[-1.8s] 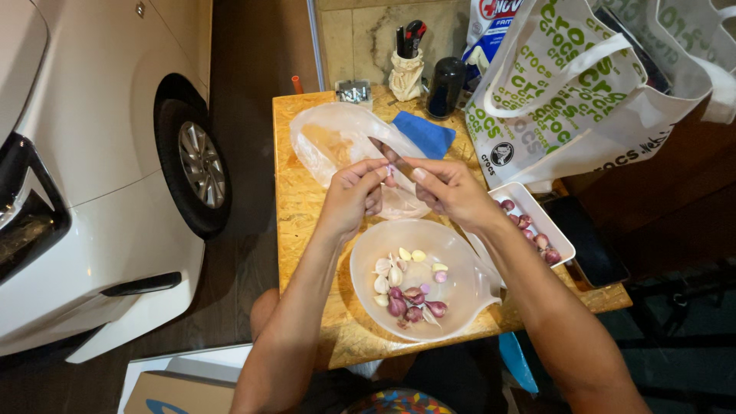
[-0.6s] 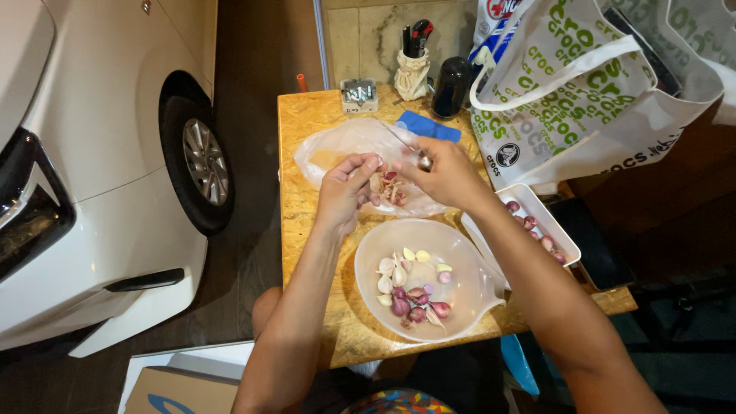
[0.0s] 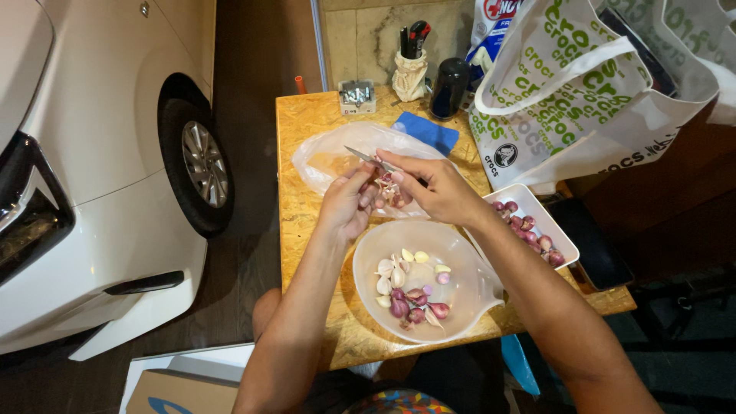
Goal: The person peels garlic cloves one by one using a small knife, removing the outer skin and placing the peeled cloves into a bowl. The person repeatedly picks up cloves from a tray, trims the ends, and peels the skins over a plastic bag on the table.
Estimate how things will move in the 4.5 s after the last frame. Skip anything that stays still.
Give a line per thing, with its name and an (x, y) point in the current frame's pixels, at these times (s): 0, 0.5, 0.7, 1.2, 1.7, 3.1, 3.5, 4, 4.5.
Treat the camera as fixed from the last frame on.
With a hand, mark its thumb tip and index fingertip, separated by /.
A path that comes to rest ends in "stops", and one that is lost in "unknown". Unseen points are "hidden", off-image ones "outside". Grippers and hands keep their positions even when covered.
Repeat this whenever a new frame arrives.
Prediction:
small paring knife: (382, 164) (384, 163) (389, 156) (388, 159) (396, 150) (384, 179) (384, 174) (389, 174) (399, 168)
small purple shallot clove: (375, 161) (380, 164) (383, 164) (390, 170) (379, 164) (430, 281) stops
small purple shallot clove: (368, 195) (371, 199) (373, 200) hidden hidden (375, 165) stops
left hand: (366, 166)/(374, 168) (371, 167)/(382, 168) (377, 164)/(388, 168) (389, 172)/(391, 168) (371, 167)/(385, 162) (361, 173)/(374, 157) (366, 170)/(375, 158) (368, 165)/(384, 162) (379, 172)/(375, 151)
right hand: (394, 177)/(379, 152) (396, 174)/(384, 154) (408, 166)/(390, 158) (408, 172)/(390, 159) (414, 162)/(398, 152) (401, 193)/(387, 160) (400, 190)/(384, 158) (401, 189)/(385, 155) (413, 185)/(400, 149)

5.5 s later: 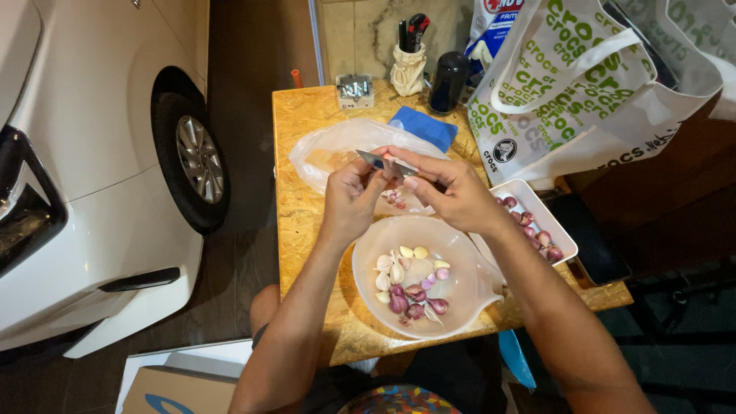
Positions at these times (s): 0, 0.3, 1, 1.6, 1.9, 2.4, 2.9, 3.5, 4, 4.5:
small paring knife: (392, 167) (389, 167) (391, 154) (407, 153) (420, 157) (375, 165) (379, 154) (390, 158) (383, 159) (388, 152)
small purple shallot clove: (385, 159) (387, 162) (378, 161) (368, 159) (368, 160) (371, 157) stops
left hand: (387, 172)/(392, 153) (387, 171)/(394, 153) (376, 165)/(387, 154) (358, 162)/(373, 149) (363, 168)/(370, 150) (367, 167)/(369, 150) (377, 168)/(373, 147) (371, 163)/(373, 148) (375, 166)/(374, 153) (373, 164)/(376, 146)
right hand: (408, 184)/(391, 148) (404, 184)/(391, 151) (409, 164)/(389, 156) (424, 159)/(408, 158) (414, 167)/(412, 160) (390, 178)/(379, 150) (396, 169)/(385, 150) (400, 170)/(386, 145) (398, 175)/(387, 151) (408, 166)/(387, 155)

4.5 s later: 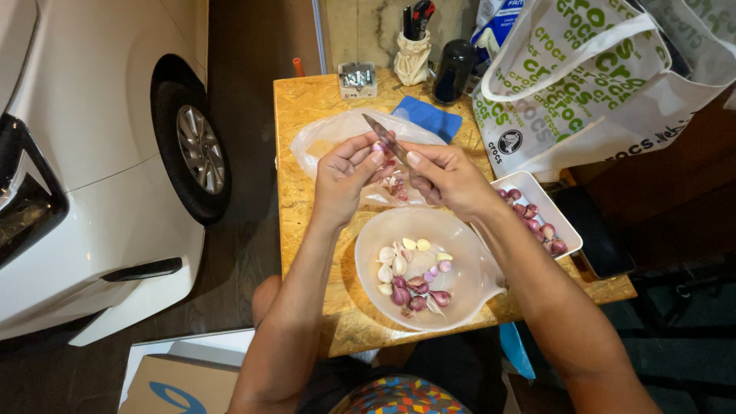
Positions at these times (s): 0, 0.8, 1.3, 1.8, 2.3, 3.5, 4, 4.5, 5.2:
small paring knife: (392, 144) (401, 142) (406, 138) (413, 130) (386, 165) (373, 167) (396, 148) (402, 143) (400, 153)
small purple shallot clove: (379, 147) (377, 154) (380, 153) (376, 150) (379, 155) (371, 165) (387, 163) (379, 154) (364, 146)
left hand: (377, 155)/(380, 137) (373, 156)/(378, 144) (376, 158)/(382, 145) (373, 160)/(377, 140) (380, 167)/(376, 147) (386, 171)/(358, 151) (392, 173)/(380, 151) (379, 163)/(379, 145) (354, 146)/(361, 135)
right hand: (412, 157)/(391, 146) (418, 150)/(406, 161) (420, 147)/(403, 150) (427, 144)/(409, 134) (408, 181)/(394, 145) (404, 185)/(386, 159) (418, 161)/(398, 152) (417, 154)/(399, 144) (418, 162)/(400, 152)

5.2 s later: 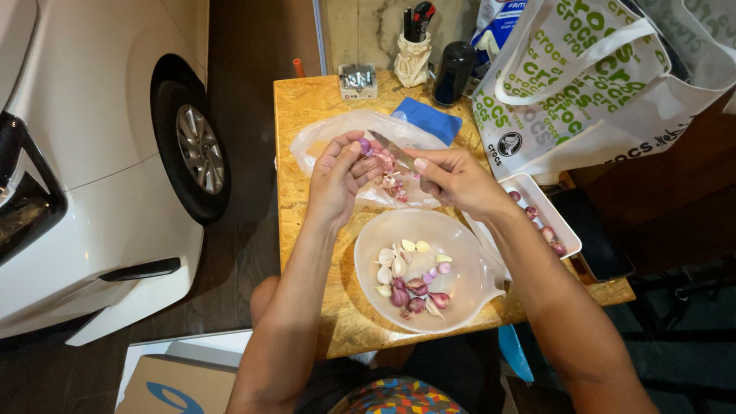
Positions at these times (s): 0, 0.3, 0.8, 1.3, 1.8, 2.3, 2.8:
small paring knife: (399, 154) (404, 147) (410, 146) (414, 144) (384, 162) (396, 164) (401, 154)
small purple shallot clove: (363, 146) (365, 148) (370, 149) (375, 151) (379, 156) (383, 157) (384, 161)
left hand: (353, 146)/(360, 135) (362, 149)/(368, 138) (359, 150)/(374, 146) (368, 158)/(381, 149) (370, 167)/(379, 167) (380, 166)/(390, 159) (380, 166)/(391, 153)
right hand: (417, 163)/(399, 153) (420, 157)/(402, 147) (425, 158)/(407, 148) (416, 168)/(421, 156) (400, 178)/(384, 149) (409, 169)/(390, 153) (420, 164)/(398, 155)

